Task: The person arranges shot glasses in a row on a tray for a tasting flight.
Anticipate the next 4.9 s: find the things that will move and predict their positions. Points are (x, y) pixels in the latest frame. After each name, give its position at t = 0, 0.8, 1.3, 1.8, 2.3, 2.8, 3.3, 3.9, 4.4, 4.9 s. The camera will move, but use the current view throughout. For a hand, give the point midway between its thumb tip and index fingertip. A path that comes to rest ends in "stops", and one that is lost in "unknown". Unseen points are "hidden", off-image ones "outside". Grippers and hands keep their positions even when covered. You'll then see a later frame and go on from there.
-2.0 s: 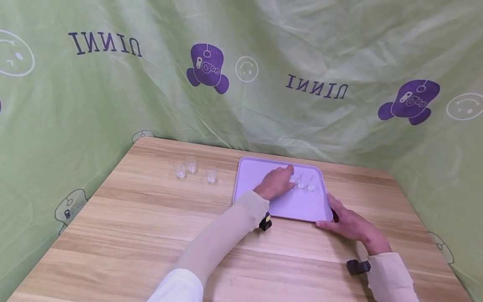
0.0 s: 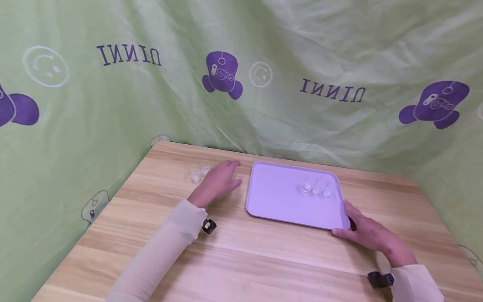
clear shot glass: hidden (228, 179) (229, 179) (229, 178) (231, 176) (239, 175) (251, 174) (268, 177) (278, 179) (289, 181)
left hand: (240, 170) (229, 176) (229, 179) (231, 179) (234, 177) (243, 175) (255, 176) (271, 179) (281, 181) (292, 183)

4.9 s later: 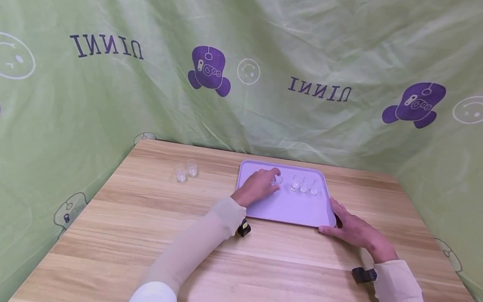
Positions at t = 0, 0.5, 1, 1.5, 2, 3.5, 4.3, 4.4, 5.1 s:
left hand: (281, 181) (287, 181) (288, 182) (289, 182) (287, 184) (280, 177) (265, 177) (260, 177) (229, 170)

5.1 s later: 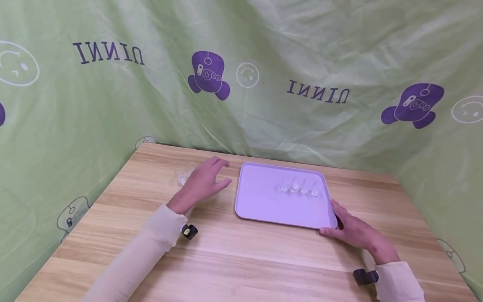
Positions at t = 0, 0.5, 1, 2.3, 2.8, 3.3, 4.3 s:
left hand: (229, 172) (210, 169) (194, 167) (179, 173) (180, 172) (180, 173) (183, 168)

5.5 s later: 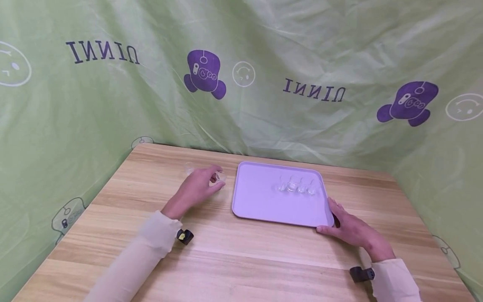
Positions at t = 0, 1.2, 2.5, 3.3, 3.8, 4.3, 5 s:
clear shot glass: (220, 178) (250, 179) (269, 181) stops
left hand: (223, 178) (253, 180) (272, 180) (276, 180) (275, 181) stops

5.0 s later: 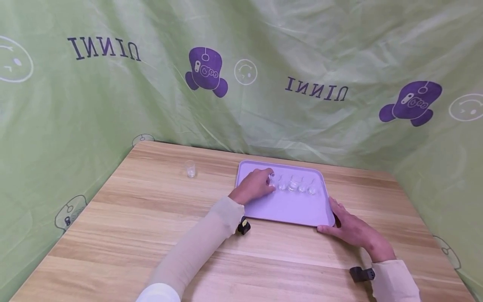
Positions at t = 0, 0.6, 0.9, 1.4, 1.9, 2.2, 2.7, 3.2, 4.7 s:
left hand: (274, 182) (275, 180) (273, 179) (263, 176) (248, 176) (236, 175) (221, 169) (206, 165) (192, 163)

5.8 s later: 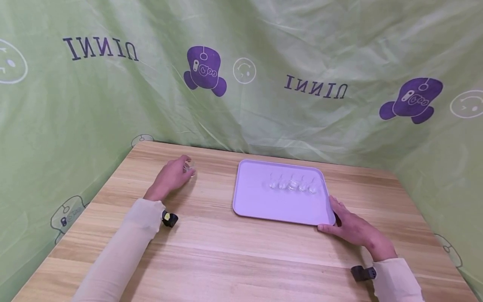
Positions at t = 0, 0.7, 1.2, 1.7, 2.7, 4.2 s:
clear shot glass: (189, 167) (191, 167) (200, 166) (211, 167) (246, 173) (262, 177)
left hand: (191, 164) (193, 165) (203, 165) (215, 166) (249, 174) (265, 177)

